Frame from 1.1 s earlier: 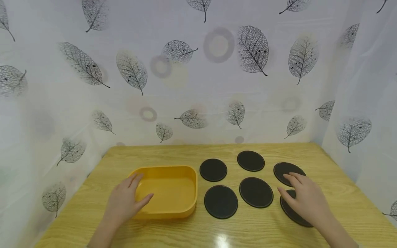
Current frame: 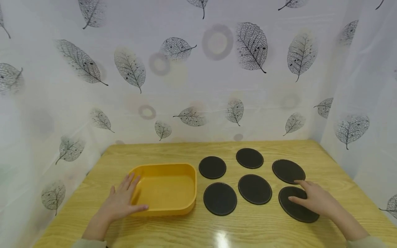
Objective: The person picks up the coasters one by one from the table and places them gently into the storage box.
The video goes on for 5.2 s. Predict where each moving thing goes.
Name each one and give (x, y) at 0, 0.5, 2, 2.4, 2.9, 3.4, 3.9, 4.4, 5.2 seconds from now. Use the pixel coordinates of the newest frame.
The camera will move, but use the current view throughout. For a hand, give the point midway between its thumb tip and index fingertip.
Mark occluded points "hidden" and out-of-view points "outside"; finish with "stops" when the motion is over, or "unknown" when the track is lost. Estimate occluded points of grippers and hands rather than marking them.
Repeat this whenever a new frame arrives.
round black coaster: (298, 205) (298, 203) (299, 211) (290, 202) (249, 183) (216, 174) (187, 176) (169, 177) (167, 192)
right hand: (292, 191) (293, 197) (303, 195) (297, 188) (259, 173) (227, 164) (198, 166) (180, 166) (177, 169)

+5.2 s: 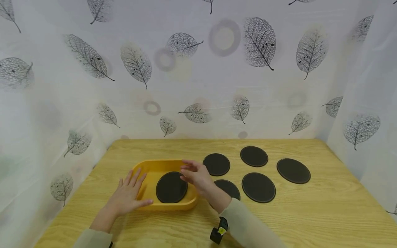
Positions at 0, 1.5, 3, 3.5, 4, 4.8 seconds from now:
right hand: (181, 166) (248, 169) (291, 156) (292, 161) (295, 166) (297, 166)

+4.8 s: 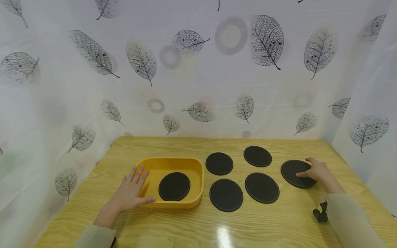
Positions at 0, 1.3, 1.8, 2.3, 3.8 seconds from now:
round black coaster: (298, 174) hidden (303, 172) hidden (233, 169)

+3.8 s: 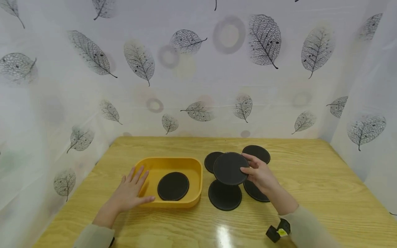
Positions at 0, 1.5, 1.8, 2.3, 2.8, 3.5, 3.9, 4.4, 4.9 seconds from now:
round black coaster: (231, 168) (185, 169) (182, 169) (178, 169) (174, 173) (175, 185) stops
right hand: (242, 162) (195, 161) (192, 160) (187, 160) (183, 164) (197, 165) (211, 167) (232, 169) (253, 171)

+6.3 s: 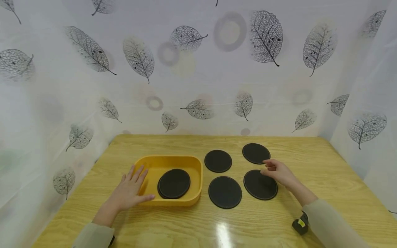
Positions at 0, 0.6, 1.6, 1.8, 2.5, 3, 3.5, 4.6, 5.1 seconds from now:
round black coaster: (261, 185) (261, 184) (263, 190) (263, 190) (268, 187) (268, 185) (259, 177) (216, 171) (195, 170)
right hand: (262, 167) (260, 175) (264, 185) (265, 185) (271, 177) (274, 175) (268, 170) (226, 164) (205, 162)

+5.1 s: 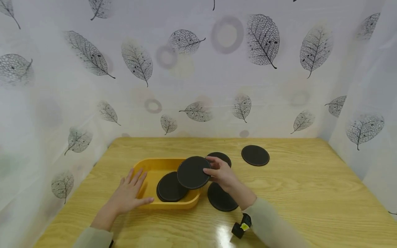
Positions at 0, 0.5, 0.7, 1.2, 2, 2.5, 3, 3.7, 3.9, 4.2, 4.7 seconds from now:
round black coaster: (194, 172) (179, 171) (176, 171) (171, 178) (174, 185) stops
right hand: (204, 164) (189, 163) (186, 163) (183, 165) (201, 170) (218, 171) (231, 172) (230, 175) (229, 176) (228, 178) (226, 186)

